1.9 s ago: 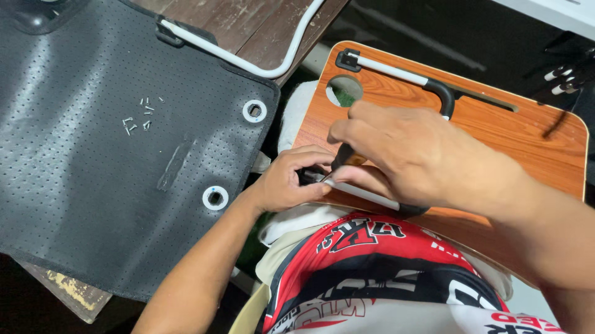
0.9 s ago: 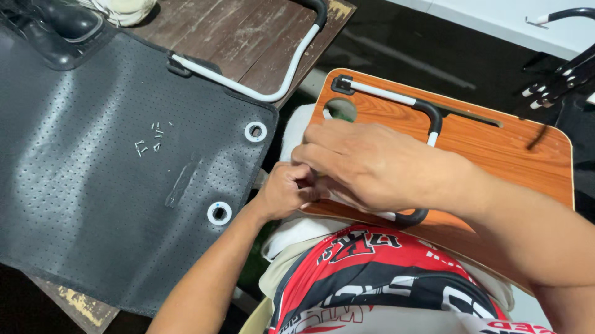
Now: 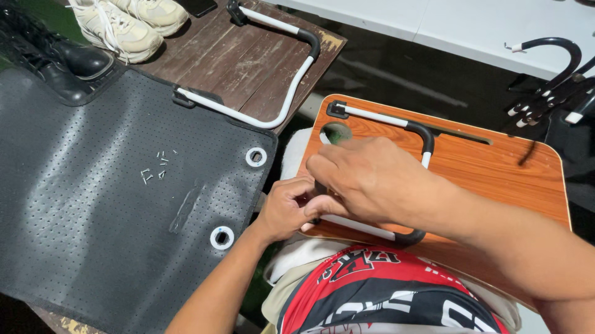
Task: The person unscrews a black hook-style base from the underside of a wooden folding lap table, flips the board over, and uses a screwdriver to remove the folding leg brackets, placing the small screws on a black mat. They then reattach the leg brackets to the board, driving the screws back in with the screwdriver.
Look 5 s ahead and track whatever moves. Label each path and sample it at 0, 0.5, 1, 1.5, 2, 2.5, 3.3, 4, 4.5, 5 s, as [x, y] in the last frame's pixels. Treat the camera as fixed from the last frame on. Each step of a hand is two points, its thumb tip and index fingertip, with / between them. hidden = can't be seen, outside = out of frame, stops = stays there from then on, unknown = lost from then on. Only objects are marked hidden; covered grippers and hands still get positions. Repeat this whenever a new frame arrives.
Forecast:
orange and grey screwdriver: [321, 188] [321, 191] [321, 194] [319, 198] [323, 195] [326, 198] [323, 197] [325, 185] [327, 176] [317, 182]
left hand: [324, 207]/[320, 199] [325, 205]/[326, 202] [320, 205]/[320, 203] [325, 213]/[324, 203] [333, 209]/[325, 185] [317, 209]/[332, 186] [331, 217]/[327, 176] [323, 209]/[333, 186] [333, 209]/[317, 177] [315, 210]/[322, 186]
right hand: [312, 210]/[321, 178] [315, 208]/[314, 182] [315, 216]/[322, 182] [328, 223]/[308, 192] [317, 230]/[340, 182] [335, 205]/[345, 184] [333, 213]/[312, 191] [334, 211]/[306, 201] [321, 192]/[318, 163] [320, 201]/[329, 174]

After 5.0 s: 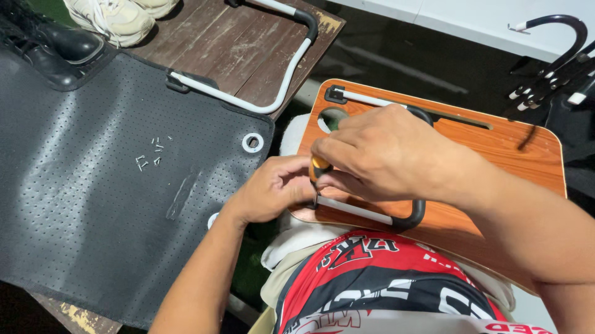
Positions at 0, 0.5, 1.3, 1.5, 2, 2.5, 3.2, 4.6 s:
orange and grey screwdriver: [318, 169] [316, 174] [318, 174] [322, 173] [319, 184] [315, 175] [310, 164] hidden
left hand: [316, 197]/[322, 173] [319, 179]/[326, 170] [317, 198]/[326, 170] [314, 181]/[325, 166] [317, 182]/[329, 177] [334, 188]/[328, 168] [324, 188]/[327, 161] [312, 199]/[322, 161]
right hand: [322, 189]/[330, 160] [324, 200]/[313, 163] [320, 192]/[331, 165] [314, 190]/[330, 162] [331, 194]/[327, 177] [317, 185]/[334, 158] [316, 189]/[326, 158] [316, 183]/[327, 153]

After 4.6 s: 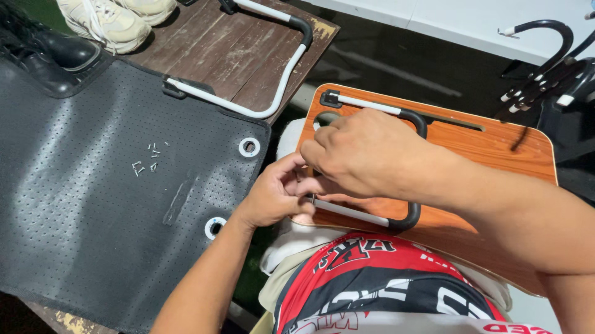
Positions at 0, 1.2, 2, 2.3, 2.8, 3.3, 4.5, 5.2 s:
orange and grey screwdriver: hidden [321, 186] [335, 131] [348, 127] [403, 109] [417, 67] [407, 53] [394, 50]
small silver screw: hidden hidden hidden hidden [149, 169] hidden [314, 96] [320, 95]
left hand: [312, 202]/[321, 165] [315, 183]/[332, 184] [155, 170]/[152, 164] [154, 169]/[154, 167] [142, 166]/[139, 163] [293, 123]/[296, 120] [309, 91]/[316, 91] [315, 92]/[322, 92]
right hand: [315, 186]/[326, 156] [311, 201]/[329, 172] [328, 116]/[354, 89] [362, 103]/[383, 86] [436, 74]/[452, 66] [479, 38]/[489, 25] [469, 18]/[478, 12] [441, 29]/[455, 8]

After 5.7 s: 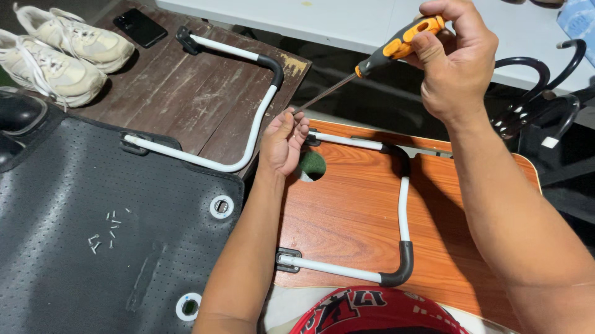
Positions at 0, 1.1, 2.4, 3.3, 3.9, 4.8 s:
orange and grey screwdriver: [368, 66] [301, 90] [298, 100] [298, 93] [292, 95] [298, 91]
small silver screw: [294, 113] [301, 135] hidden hidden hidden hidden
left hand: [287, 115]/[292, 112] [301, 137]/[299, 134] [300, 135]/[296, 134] [305, 138]/[298, 122] [309, 149]/[294, 123] [288, 143]/[291, 115]
right hand: [411, 35]/[419, 14] [295, 68]/[289, 53] [277, 79]/[290, 55] [288, 75]/[288, 48] [280, 78]/[292, 53] [283, 67]/[300, 44]

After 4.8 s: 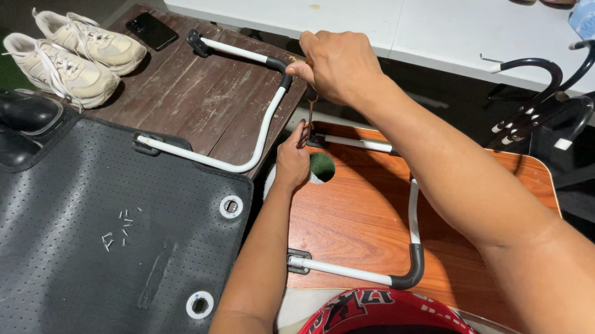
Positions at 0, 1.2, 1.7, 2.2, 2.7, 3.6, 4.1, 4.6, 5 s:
orange and grey screwdriver: [311, 97] [312, 100] [312, 102] [311, 99] [309, 100] [308, 98] [313, 85] [293, 93] [257, 149]
left hand: [299, 148]/[302, 121] [304, 147]/[310, 121] [306, 146]/[309, 121] [305, 146]/[309, 120] [306, 146]/[311, 123] [305, 146]/[310, 122] [307, 144]/[307, 116] [169, 163]/[158, 137] [133, 206]/[137, 199]
right hand: [297, 74]/[314, 52] [297, 87]/[310, 54] [293, 89]/[300, 52] [297, 88]/[298, 57] [296, 88]/[308, 62] [298, 89]/[306, 60] [300, 68]/[316, 39] [320, 79]/[336, 74] [283, 135]/[292, 133]

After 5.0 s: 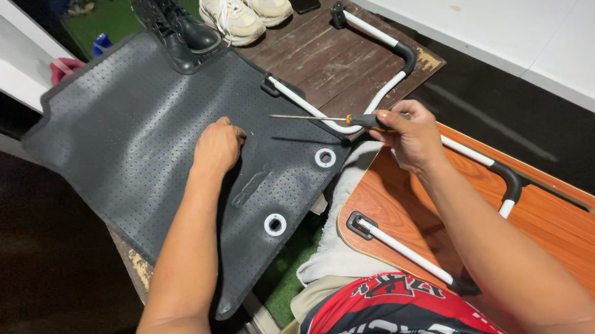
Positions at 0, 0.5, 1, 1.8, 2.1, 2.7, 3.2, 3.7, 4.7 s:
orange and grey screwdriver: [356, 120] [417, 123] [445, 140] [531, 187] [526, 188] [498, 202] [462, 193] [460, 190] [399, 174]
left hand: [239, 138]/[243, 135] [246, 139]/[244, 137] [256, 137]/[258, 132] [378, 228]/[380, 221] [374, 233]/[377, 226] [379, 215]/[380, 216] [382, 215]/[389, 213] [381, 215]/[390, 211] [370, 215]/[376, 213]
right hand: [385, 112]/[394, 113] [452, 117]/[459, 118] [483, 135]/[494, 132] [585, 183]/outside [582, 184]/outside [538, 191]/[556, 171] [485, 183]/[505, 166] [481, 178]/[503, 163] [381, 206]/[389, 183]

